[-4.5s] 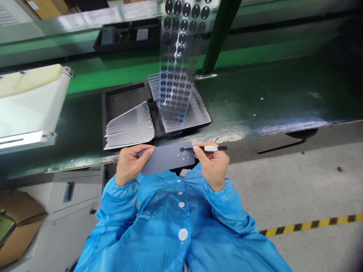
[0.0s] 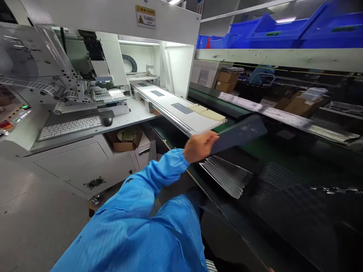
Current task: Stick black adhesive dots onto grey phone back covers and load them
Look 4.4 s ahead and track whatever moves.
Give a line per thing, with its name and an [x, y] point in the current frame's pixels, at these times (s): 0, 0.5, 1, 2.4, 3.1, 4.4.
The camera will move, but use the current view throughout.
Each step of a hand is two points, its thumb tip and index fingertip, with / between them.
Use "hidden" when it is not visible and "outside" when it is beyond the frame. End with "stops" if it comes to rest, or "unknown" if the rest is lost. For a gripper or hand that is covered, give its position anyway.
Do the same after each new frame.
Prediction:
grey phone back cover: [237, 134] [139, 128] [141, 115] [137, 111] [137, 108] [134, 103]
black tweezers with white grip: hidden hidden hidden [152, 116] [143, 117] [143, 115]
left hand: [215, 138]/[216, 139] [135, 129]/[136, 132] [137, 116]/[137, 119] [132, 110]/[132, 114] [133, 109]/[133, 113] [132, 100]/[132, 104]

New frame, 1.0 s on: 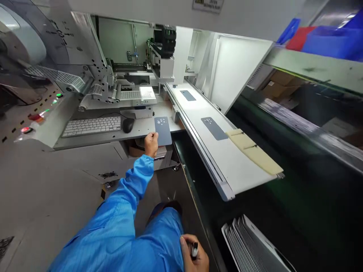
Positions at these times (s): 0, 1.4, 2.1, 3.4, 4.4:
grey phone back cover: [163, 131] [159, 126] [159, 124] [157, 119] [167, 128]
black tweezers with white grip: hidden [174, 148] [164, 139] [164, 138] hidden
left hand: [158, 132]/[157, 135] [154, 125]/[152, 128] [155, 124]/[154, 127] [156, 117]/[155, 119] [164, 121]/[162, 126]

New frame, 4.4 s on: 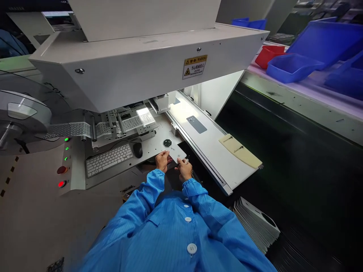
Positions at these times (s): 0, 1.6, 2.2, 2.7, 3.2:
grey phone back cover: [174, 152] [184, 175] [168, 175] [194, 188] [211, 199]
black tweezers with white grip: hidden [200, 189] [195, 195] [221, 227] outside
left hand: [171, 147]/[169, 150] [181, 173]/[179, 175] [172, 164]/[175, 162] [200, 176]/[212, 180] [224, 197]/[231, 196]

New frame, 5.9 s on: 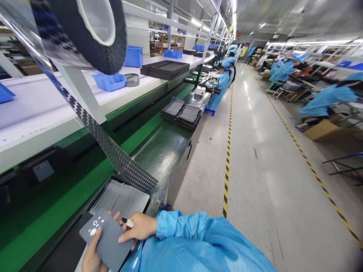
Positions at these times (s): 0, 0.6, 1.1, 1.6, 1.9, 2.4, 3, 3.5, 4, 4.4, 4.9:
grey phone back cover: [107, 240] [102, 225] [109, 244] [108, 249] [108, 245] [105, 262] [137, 252] [128, 246] [119, 239] stops
black tweezers with white grip: [128, 223] [125, 212] [130, 225] [129, 229] [132, 225] [156, 179] [145, 200] [124, 195] [134, 191] stops
clear strip of black adhesive dots: [105, 144] [105, 144] [105, 144] [105, 144] [105, 144] [119, 162] [95, 184] [82, 181] [93, 162] [83, 163] [81, 170]
left hand: [106, 223]/[109, 213] [89, 221]/[95, 212] [94, 244]/[102, 234] [92, 261]/[99, 251] [96, 251]/[101, 243] [98, 256]/[98, 253] [137, 225]/[135, 225] unknown
right hand: [113, 246]/[122, 239] [109, 228]/[120, 225] [118, 243]/[127, 240] [117, 249]/[126, 245] [120, 244]/[128, 239] [148, 185]/[151, 182] [137, 214]/[138, 211] [111, 211]/[114, 208] [120, 202]/[125, 199] [119, 201]/[121, 194] [126, 189]/[128, 198]

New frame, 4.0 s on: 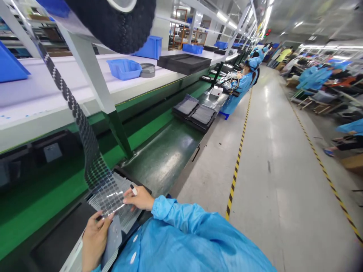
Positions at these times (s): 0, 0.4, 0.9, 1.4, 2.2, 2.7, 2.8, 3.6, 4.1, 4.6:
grey phone back cover: [112, 240] [112, 238] [112, 239] [113, 237] [114, 236] [111, 236] [108, 235] [103, 251] stops
black tweezers with white grip: [133, 190] [131, 190] [132, 193] [124, 199] [122, 200] [123, 199] [122, 203] [119, 210] stops
clear strip of black adhesive dots: [92, 155] [80, 155] [77, 163] [71, 161] [74, 159] stops
black adhesive dot: hidden hidden hidden hidden [107, 212] [109, 216] [108, 221] [105, 235] stops
left hand: [110, 212]/[103, 208] [113, 213]/[112, 202] [111, 214]/[112, 206] [110, 214]/[112, 209] [109, 214]/[112, 209] [101, 219]/[85, 214] [95, 221]/[79, 220] [104, 240]/[109, 231] [105, 240]/[111, 226] [106, 240]/[111, 226]
right hand: [117, 201]/[123, 197] [117, 199]/[120, 191] [125, 188]/[126, 197] [113, 208]/[118, 201] [111, 208]/[117, 203] [115, 206]/[120, 202] [114, 210]/[119, 207] [109, 223]/[116, 217] stops

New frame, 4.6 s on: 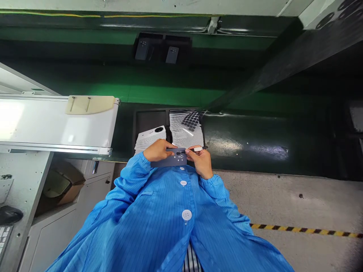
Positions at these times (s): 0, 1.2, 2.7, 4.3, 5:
grey phone back cover: [170, 158] [170, 158] [170, 159] [73, 120] [72, 120]
black tweezers with white grip: [195, 150] [195, 150] [194, 150] [207, 149] [206, 147]
left hand: [174, 154]/[179, 150] [173, 154]/[179, 151] [176, 154]/[176, 152] [64, 119]/[58, 121] [87, 119]/[74, 119]
right hand: [185, 149]/[188, 150] [184, 150]/[187, 151] [183, 150]/[187, 150] [195, 144]/[198, 145] [194, 142]/[198, 144]

